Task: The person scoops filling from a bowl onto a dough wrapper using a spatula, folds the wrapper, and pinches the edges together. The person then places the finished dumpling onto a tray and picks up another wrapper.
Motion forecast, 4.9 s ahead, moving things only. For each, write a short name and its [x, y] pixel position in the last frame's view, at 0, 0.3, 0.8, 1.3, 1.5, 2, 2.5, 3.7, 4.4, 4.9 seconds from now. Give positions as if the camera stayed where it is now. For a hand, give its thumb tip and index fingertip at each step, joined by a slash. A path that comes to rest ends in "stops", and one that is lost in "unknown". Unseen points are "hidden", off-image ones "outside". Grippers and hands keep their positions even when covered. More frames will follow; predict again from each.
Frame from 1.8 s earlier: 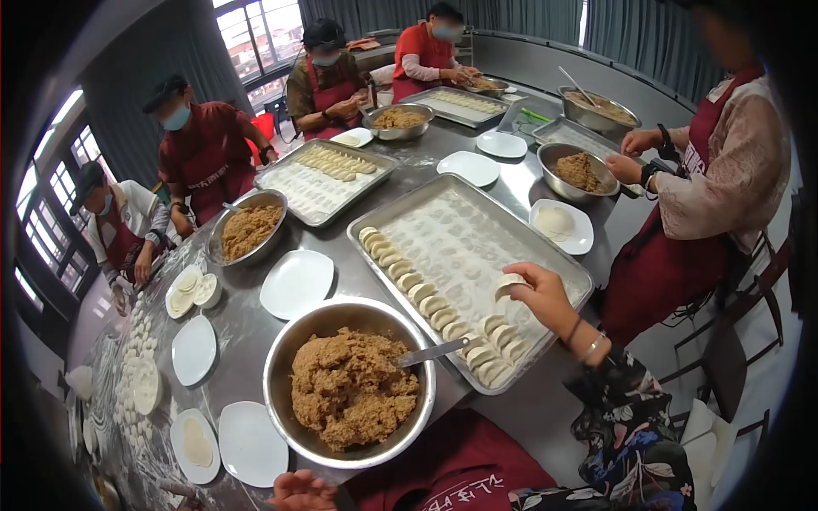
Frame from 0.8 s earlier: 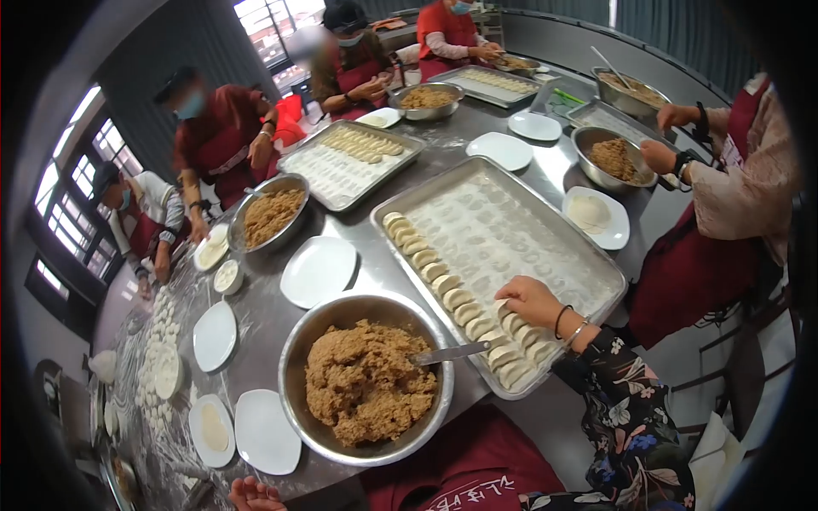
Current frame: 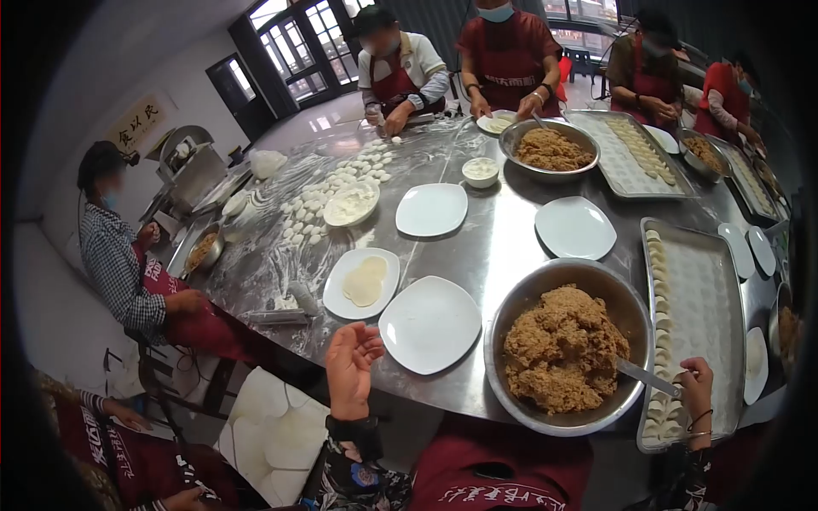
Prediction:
round dough wrapper: [363, 284] [363, 284] [372, 273] [392, 343] [399, 359] [404, 362] [401, 354] [446, 403] [453, 409] [468, 410]
small stack of dough wrappers: [366, 280] [366, 280] [375, 269] [421, 333] [433, 343] stops
flat metal spatula: [647, 377] [647, 377] [647, 377] [647, 377] [647, 377] [647, 377] [647, 377] [638, 395] [610, 395] [623, 410]
left hand: [347, 331]/[359, 326] [357, 305]/[357, 302] [392, 281]/[362, 267] [401, 292]/[395, 278] [385, 310]/[378, 297] [400, 356]/[385, 340] [387, 350]/[388, 343] [422, 398]/[444, 386] [423, 405]/[447, 394] unknown
right hand: [685, 376]/[684, 369] [695, 375]/[696, 361] [664, 443]/[664, 434] [648, 446]/[647, 438] [652, 451]/[651, 444] [637, 449]/[639, 438] [631, 418]/[642, 393] [647, 419]/[651, 408] [624, 414]/[622, 404] [636, 418]/[634, 412]

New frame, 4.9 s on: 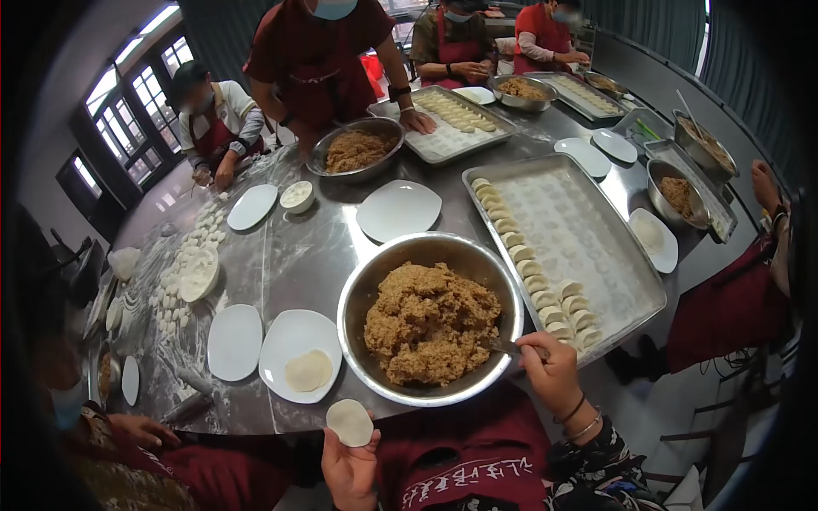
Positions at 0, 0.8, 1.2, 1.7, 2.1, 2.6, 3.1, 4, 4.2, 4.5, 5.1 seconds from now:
round dough wrapper: [351, 417] [364, 408] [410, 379] [393, 385] [400, 392] [408, 401] [344, 411] [383, 421] stops
flat metal spatula: [514, 349] [502, 345] [447, 373] [429, 403] [447, 401] [455, 396] [489, 331] [492, 347] [499, 348] [494, 344] [486, 357]
right hand: [525, 351]/[520, 347] [524, 345]/[515, 343] [495, 410]/[481, 397] [473, 441]/[449, 438] [491, 423]/[479, 413] [496, 379]/[486, 376] [521, 349]/[514, 337] [521, 357]/[513, 350] [533, 345]/[524, 342] [525, 341]/[515, 343] [512, 374]/[500, 368]

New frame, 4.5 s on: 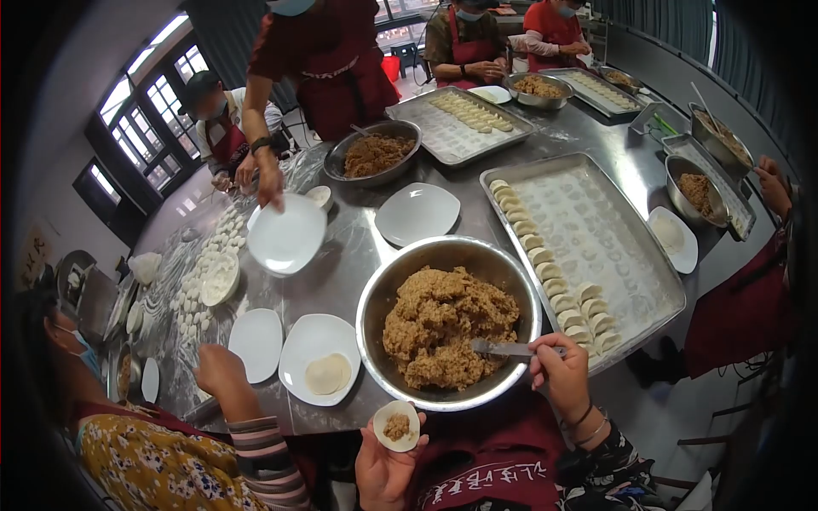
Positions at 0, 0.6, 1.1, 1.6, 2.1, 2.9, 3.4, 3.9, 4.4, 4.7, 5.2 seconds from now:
flat metal spatula: [511, 349] [501, 363] [494, 369] [504, 365] [510, 336] [503, 329] [501, 323] [503, 332] [494, 325] [488, 319] [487, 312]
left hand: [357, 427]/[390, 406] [359, 429]/[389, 408] [366, 428]/[396, 406] [376, 427]/[405, 407] [367, 426]/[397, 406] unknown
right hand: [541, 347]/[531, 348] [527, 381]/[515, 374] [526, 385]/[513, 382] [543, 364]/[528, 366] [543, 340]/[530, 340] [533, 328]/[517, 329] [540, 323]/[526, 323] [545, 332]/[530, 332] [537, 327]/[521, 326] [527, 320]/[513, 320] [535, 313]/[520, 312]

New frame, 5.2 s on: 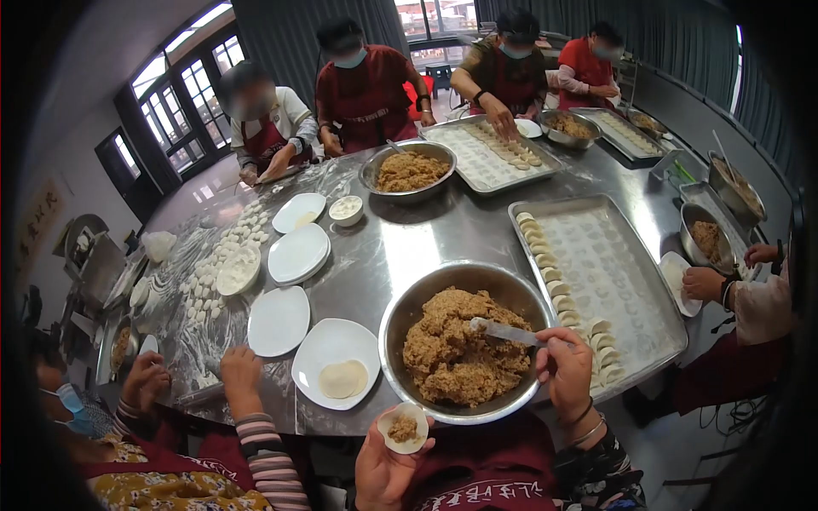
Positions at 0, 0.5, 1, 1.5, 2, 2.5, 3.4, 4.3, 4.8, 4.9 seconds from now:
round dough wrapper: [403, 428] [408, 428] [419, 410] [432, 419] [416, 422] [402, 424] [447, 442] [441, 434] [403, 431] [417, 431]
flat metal spatula: [511, 333] [504, 348] [504, 381] [489, 410] [470, 416] [510, 376] [499, 421] [479, 423] [524, 375] [520, 378]
left hand: [367, 428]/[399, 408] [370, 427]/[400, 408] [384, 408]/[413, 388] [385, 415]/[429, 393] unknown
right hand: [555, 338]/[541, 336] [538, 354]/[524, 354] [559, 380]/[542, 379] [544, 402]/[528, 403] [529, 407]/[513, 408] [554, 385]/[539, 377] [556, 385]/[540, 392] [530, 405]/[515, 407] [554, 377]/[545, 376] [543, 383]/[536, 376]

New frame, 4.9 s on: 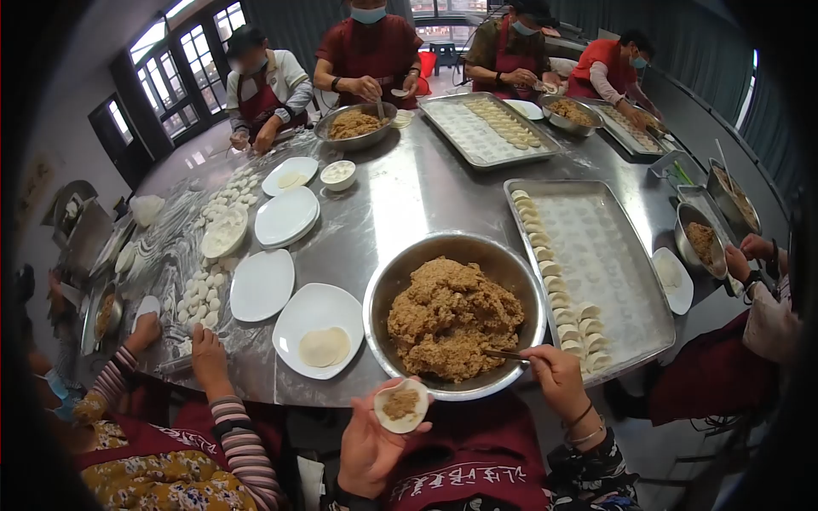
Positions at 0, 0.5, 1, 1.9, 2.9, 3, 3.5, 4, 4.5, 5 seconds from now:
round dough wrapper: [400, 405] [436, 416] [444, 419] [439, 413] [439, 420] [440, 418] [444, 416] [447, 423] [448, 422] [441, 418]
left hand: [348, 395]/[401, 381] [390, 405]/[443, 394] [463, 439]/[461, 399] [443, 429]/[439, 396] [445, 426]/[442, 404] [449, 426]/[444, 403] [449, 420]/[452, 398] [461, 428]/[447, 388] [459, 430]/[460, 406] [449, 427]/[443, 394]
right hand: [532, 362]/[526, 355] [466, 436]/[463, 431] [463, 419]/[465, 412] [458, 419]/[462, 402] [463, 418]/[465, 406] [464, 417]/[465, 404] [467, 422]/[468, 414] [467, 424]/[467, 412] [462, 424]/[466, 417] [461, 423]/[462, 412]

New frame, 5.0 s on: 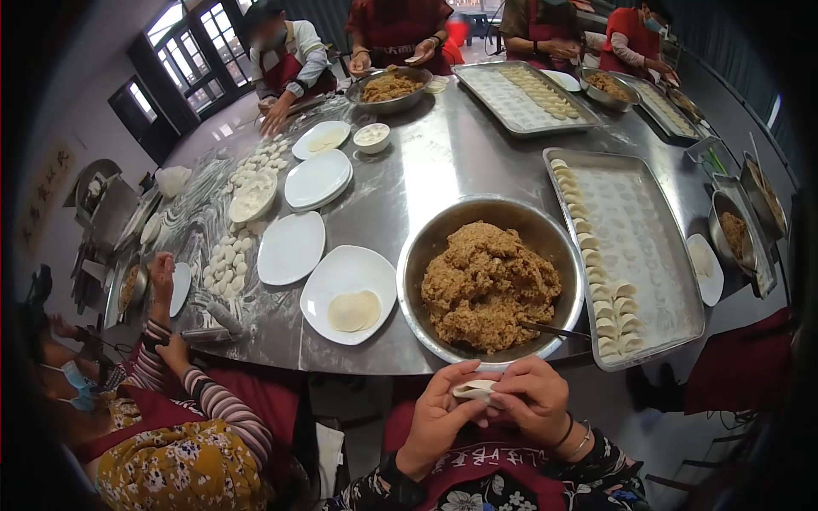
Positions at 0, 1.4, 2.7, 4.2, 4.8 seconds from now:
left hand: [481, 401]/[477, 365] [478, 398]/[483, 371] [478, 401]/[469, 358] [483, 406]/[478, 382] [449, 395]/[472, 369]
right hand: [495, 398]/[497, 385] [485, 393]/[491, 383] [481, 389]/[484, 380] [477, 402]/[471, 393] [479, 394]/[475, 377]

